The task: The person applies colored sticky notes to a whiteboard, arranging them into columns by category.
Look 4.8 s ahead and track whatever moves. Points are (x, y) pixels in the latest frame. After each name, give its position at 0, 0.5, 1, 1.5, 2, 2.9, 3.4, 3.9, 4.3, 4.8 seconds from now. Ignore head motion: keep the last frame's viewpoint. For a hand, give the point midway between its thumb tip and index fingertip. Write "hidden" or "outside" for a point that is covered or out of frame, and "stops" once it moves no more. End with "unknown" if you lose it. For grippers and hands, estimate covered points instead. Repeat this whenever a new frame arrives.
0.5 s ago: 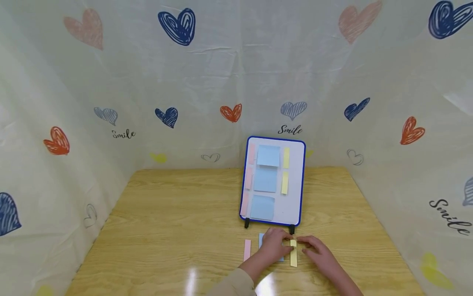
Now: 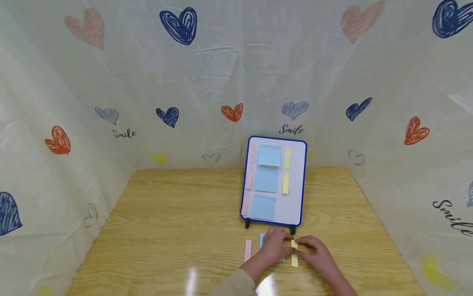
yellow sticky note strip: (295, 246) (298, 244) (302, 242) (303, 240) (306, 238) (311, 229) (303, 216) (293, 209) (285, 207) (283, 208)
left hand: (294, 248) (293, 249) (293, 249) (293, 249) (292, 249) (284, 225) (279, 213) (278, 206) (280, 204) (280, 208)
right hand: (294, 250) (295, 248) (298, 245) (299, 243) (302, 242) (306, 234) (298, 218) (291, 212) (285, 209) (283, 208)

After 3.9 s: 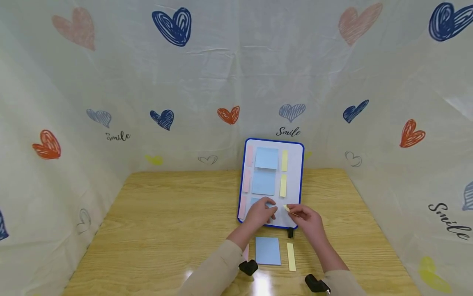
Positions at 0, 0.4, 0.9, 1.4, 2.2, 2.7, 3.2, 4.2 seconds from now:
yellow sticky note strip: (290, 212) (283, 210) (280, 212) stops

